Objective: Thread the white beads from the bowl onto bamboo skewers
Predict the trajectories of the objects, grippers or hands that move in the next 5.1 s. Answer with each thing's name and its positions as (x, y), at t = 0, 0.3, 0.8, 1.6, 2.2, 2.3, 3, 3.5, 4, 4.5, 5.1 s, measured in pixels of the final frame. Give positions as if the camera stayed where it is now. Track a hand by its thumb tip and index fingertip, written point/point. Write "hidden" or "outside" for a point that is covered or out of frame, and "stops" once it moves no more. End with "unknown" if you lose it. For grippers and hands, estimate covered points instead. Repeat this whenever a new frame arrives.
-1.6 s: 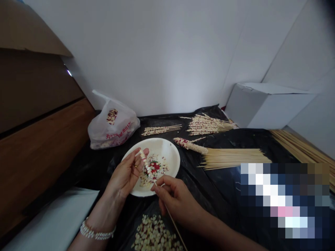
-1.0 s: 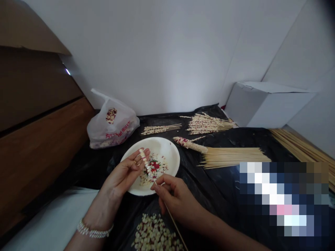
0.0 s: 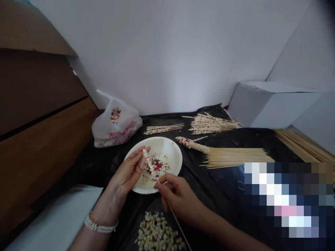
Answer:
bamboo skewer filled with white beads: (159, 185) (160, 184) (159, 184) (154, 186) (154, 185) (154, 185) (154, 185) (153, 185) (153, 187) (154, 187) (149, 184)
left hand: (142, 155)/(145, 147) (144, 154)/(147, 146) (143, 155)/(145, 146) (141, 151)/(139, 146) (141, 151)/(139, 147) (140, 151)/(139, 147) (141, 152)/(140, 147) (135, 149)/(139, 146) (138, 152)/(139, 150) (139, 151)/(141, 149) (132, 147)/(136, 146)
right hand: (154, 185)/(157, 194) (156, 185)/(158, 192) (156, 186)/(157, 193) (149, 187)/(151, 199) (148, 187)/(151, 197) (148, 186)/(151, 197) (148, 186)/(150, 195) (148, 187)/(151, 197) (147, 188)/(150, 200) (148, 187)/(151, 197) (145, 194)/(147, 201)

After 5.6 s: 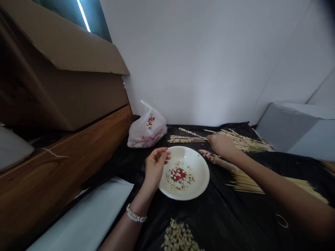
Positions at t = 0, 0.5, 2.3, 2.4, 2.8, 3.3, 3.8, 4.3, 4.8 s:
thin bamboo skewer with few beads: hidden hidden hidden hidden (241, 175) (213, 195) (198, 196) stops
left hand: (168, 152)/(168, 150) (175, 156)/(176, 156) (182, 188)/(182, 187) unknown

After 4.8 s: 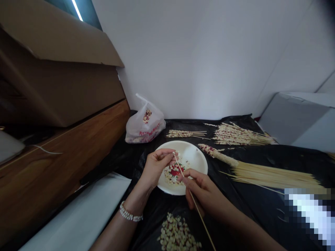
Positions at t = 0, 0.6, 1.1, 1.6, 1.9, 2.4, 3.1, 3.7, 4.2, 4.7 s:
thin bamboo skewer with few beads: (191, 193) (190, 192) (190, 194) (191, 195) (192, 195) (195, 193) (187, 177) (190, 171) stops
left hand: (176, 154)/(175, 152) (175, 152)/(176, 150) (170, 154)/(172, 152) (172, 154)/(172, 154) (174, 155)/(174, 154) (179, 159)/(178, 160) (182, 163)/(181, 165) (179, 177)/(178, 177) (174, 186)/(177, 188) (179, 179)/(179, 180)
right hand: (180, 176)/(177, 180) (180, 176)/(179, 181) (178, 178)/(177, 185) (180, 178)/(178, 183) (180, 176)/(178, 183) (183, 174)/(179, 181) (183, 174)/(179, 186) (187, 169)/(183, 177) stops

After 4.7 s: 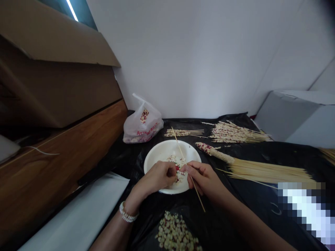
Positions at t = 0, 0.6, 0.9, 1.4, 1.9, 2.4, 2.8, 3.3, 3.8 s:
thin bamboo skewer with few beads: (187, 166) (174, 187) (171, 190) stops
left hand: (176, 177)/(176, 178) (159, 147)/(157, 144) (159, 147)/(158, 144) (160, 147)/(158, 144) (160, 147)/(158, 144) (160, 147)/(158, 145) (159, 147)/(157, 145) (160, 147)/(156, 147) (160, 147)/(156, 147)
right hand: (183, 166)/(181, 173) (170, 193)/(170, 199) (168, 198)/(168, 205) stops

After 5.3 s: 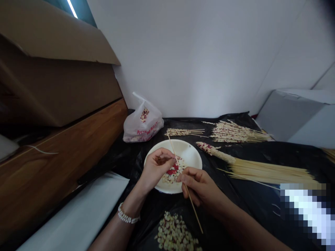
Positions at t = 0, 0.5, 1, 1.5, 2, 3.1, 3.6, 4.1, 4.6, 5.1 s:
thin bamboo skewer with few beads: (183, 179) (187, 175) (187, 174) (188, 174) (186, 175) (172, 191) stops
left hand: (177, 160)/(174, 158) (179, 163)/(180, 163) (178, 180)/(170, 173) (170, 186)/(175, 186) (173, 162)/(172, 162) (159, 150)/(163, 148) (159, 150)/(162, 144) (157, 148)/(158, 142) stops
right hand: (179, 174)/(178, 182) (182, 170)/(182, 178) (183, 168)/(182, 176) (184, 169)/(183, 178) (182, 170)/(182, 178) (170, 202)/(169, 207) (170, 200)/(171, 207) (169, 205)/(169, 209) (169, 202)/(169, 207) (170, 201)/(169, 206)

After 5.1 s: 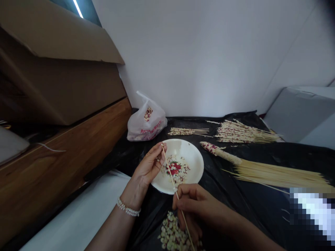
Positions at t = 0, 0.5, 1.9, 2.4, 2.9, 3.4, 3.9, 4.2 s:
thin bamboo skewer with few beads: (176, 191) (176, 191) (182, 186) (183, 186) (184, 185) (188, 179) (190, 177) (190, 176)
left hand: (162, 148)/(161, 144) (163, 148)/(162, 145) (158, 146)/(159, 145) (159, 146)/(159, 146) (162, 147)/(161, 147) (174, 154)/(172, 157) (184, 163)/(181, 168) (187, 166)/(185, 170)
right hand: (174, 202)/(173, 207) (174, 202)/(173, 206) (178, 186)/(175, 196) (178, 185)/(176, 197) (179, 184)/(178, 196) (183, 177)/(181, 188) (186, 175)/(183, 186) (186, 174)/(183, 185)

